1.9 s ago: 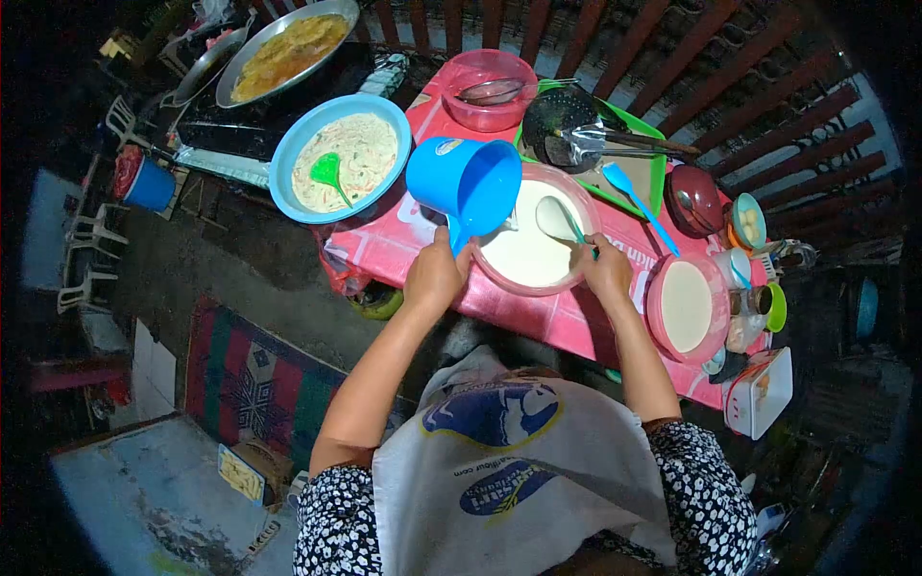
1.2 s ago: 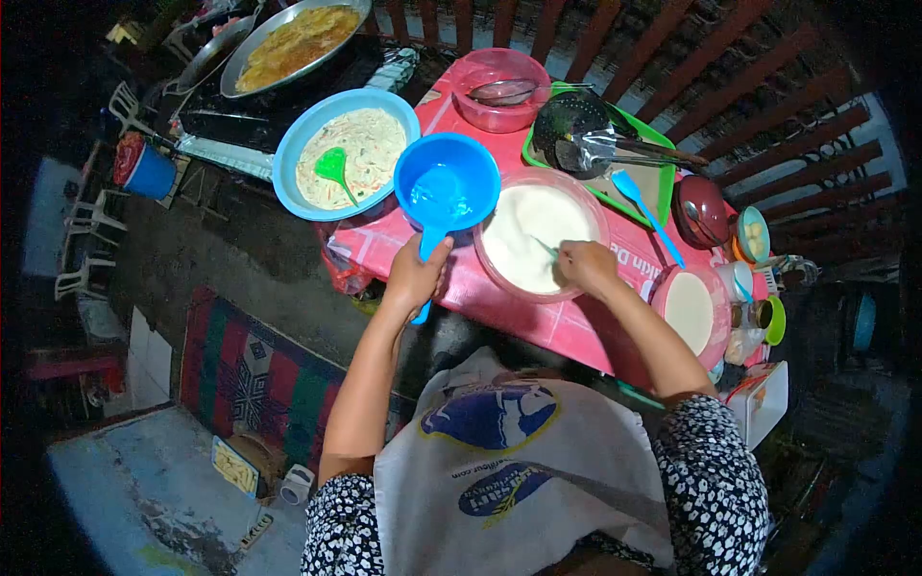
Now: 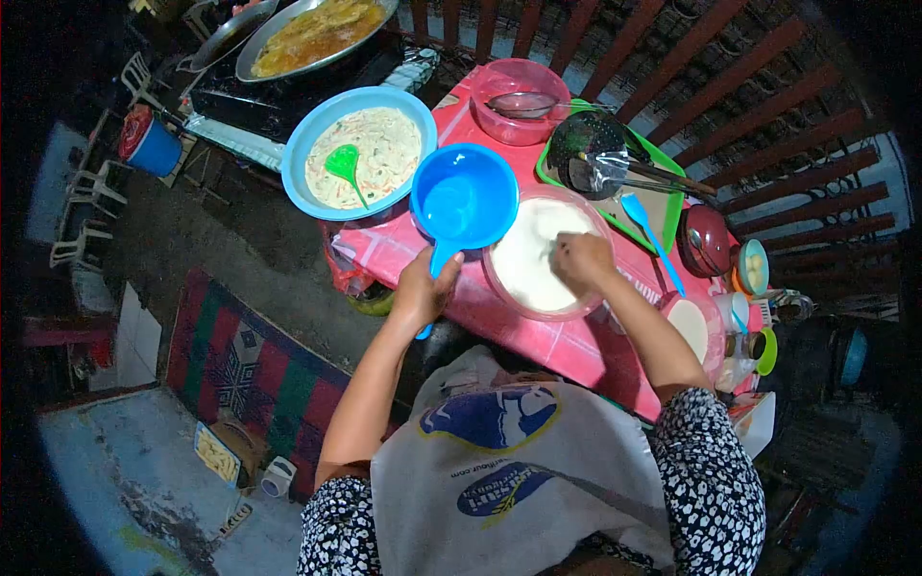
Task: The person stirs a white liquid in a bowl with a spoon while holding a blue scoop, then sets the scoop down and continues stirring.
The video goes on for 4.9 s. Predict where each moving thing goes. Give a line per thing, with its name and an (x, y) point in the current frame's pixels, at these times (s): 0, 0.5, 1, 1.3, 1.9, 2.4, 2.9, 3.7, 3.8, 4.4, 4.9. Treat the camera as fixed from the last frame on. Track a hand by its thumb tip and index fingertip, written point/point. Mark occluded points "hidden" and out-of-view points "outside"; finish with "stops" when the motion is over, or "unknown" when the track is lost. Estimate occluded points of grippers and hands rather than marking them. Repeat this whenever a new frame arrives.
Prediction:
blue plastic water scoop: (462, 206) (469, 202) (478, 200) (483, 196) (482, 194) (456, 200) stops
pale green spoon: (549, 251) (574, 258) (554, 262) (561, 252) (563, 240) (558, 274) hidden hidden hidden (561, 273) (563, 242)
left hand: (459, 257)/(448, 268) (464, 253)/(452, 252) (480, 256)/(459, 249) (485, 257)/(461, 249) (483, 259)/(457, 250) (457, 239)/(454, 255) (408, 259)/(389, 244) (467, 509)/(470, 512) (460, 501)/(461, 504) (420, 441)/(420, 442) (387, 449)/(385, 453)
right hand: (560, 251)/(563, 250) (580, 257)/(583, 257) (570, 267)/(568, 261) (575, 259)/(574, 255) (576, 243)/(575, 244) (572, 274)/(573, 273) (557, 265)/(566, 257) (408, 266)/(409, 256) (456, 249)/(456, 242) (570, 268)/(575, 264) (571, 254)/(575, 249)

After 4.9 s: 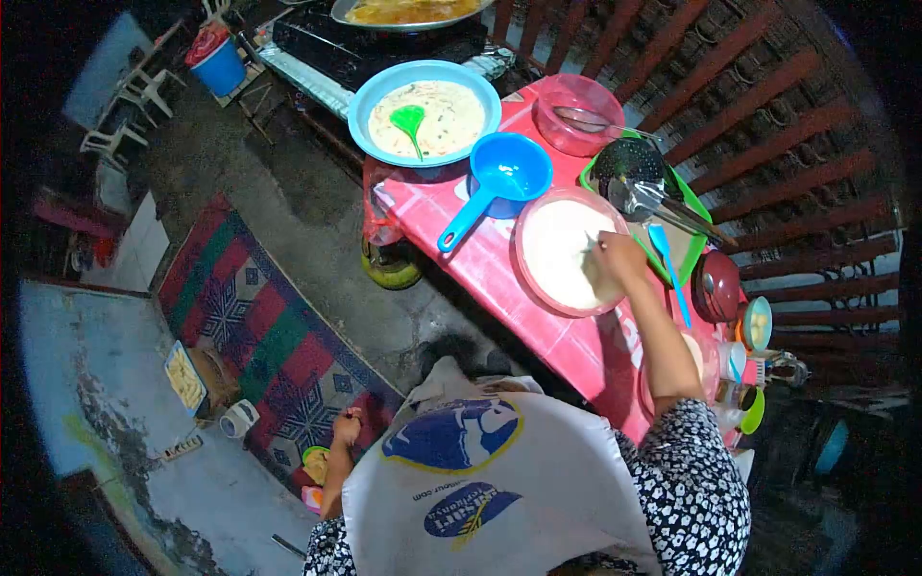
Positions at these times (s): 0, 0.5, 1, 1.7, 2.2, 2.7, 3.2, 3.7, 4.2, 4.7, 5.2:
pale green spoon: (591, 243) (588, 258) (580, 239) (571, 246) (605, 253) (568, 250) (600, 242) (568, 258) (579, 247) (616, 272) (586, 216)
left hand: (361, 411)/(358, 415) (349, 392)/(349, 395) (351, 380)/(350, 385) (350, 377)/(352, 381) (354, 367)/(355, 370) (352, 371)/(352, 377) (351, 367)/(351, 372) (349, 370)/(346, 377) (396, 387)/(392, 388) (423, 404)/(421, 409) (401, 391)/(399, 394)
right hand: (596, 255)/(600, 252) (597, 255)/(601, 252) (587, 251)/(591, 248) (587, 254)/(591, 249) (604, 255)/(607, 252) (588, 254)/(587, 252) (604, 257)/(606, 253) (585, 258)/(590, 255) (608, 257)/(608, 252) (620, 288)/(632, 280) (604, 231)/(607, 224)

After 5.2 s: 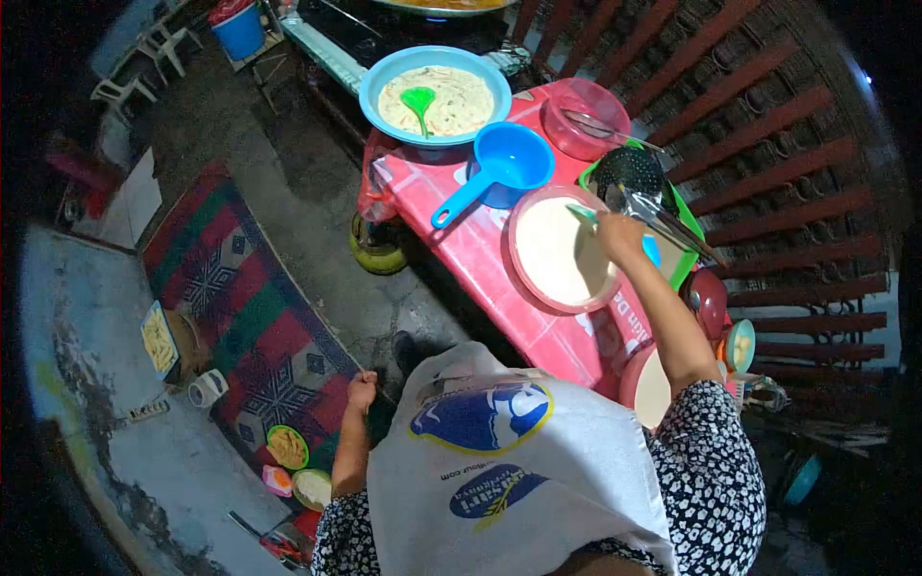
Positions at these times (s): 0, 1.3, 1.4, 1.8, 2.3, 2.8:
pale green spoon: (582, 215) (573, 291) (568, 285) (590, 266) (595, 235) (565, 258)
left hand: (374, 375)/(372, 378) (393, 384)/(391, 372) (386, 376)/(383, 373) (375, 369)/(373, 375) (375, 374)/(373, 377) (352, 368)/(349, 373)
right hand: (599, 231)/(602, 226) (586, 296)/(586, 303) (587, 288)/(586, 293) (598, 267)/(600, 270) (615, 267)/(621, 269) (576, 263)/(576, 267)

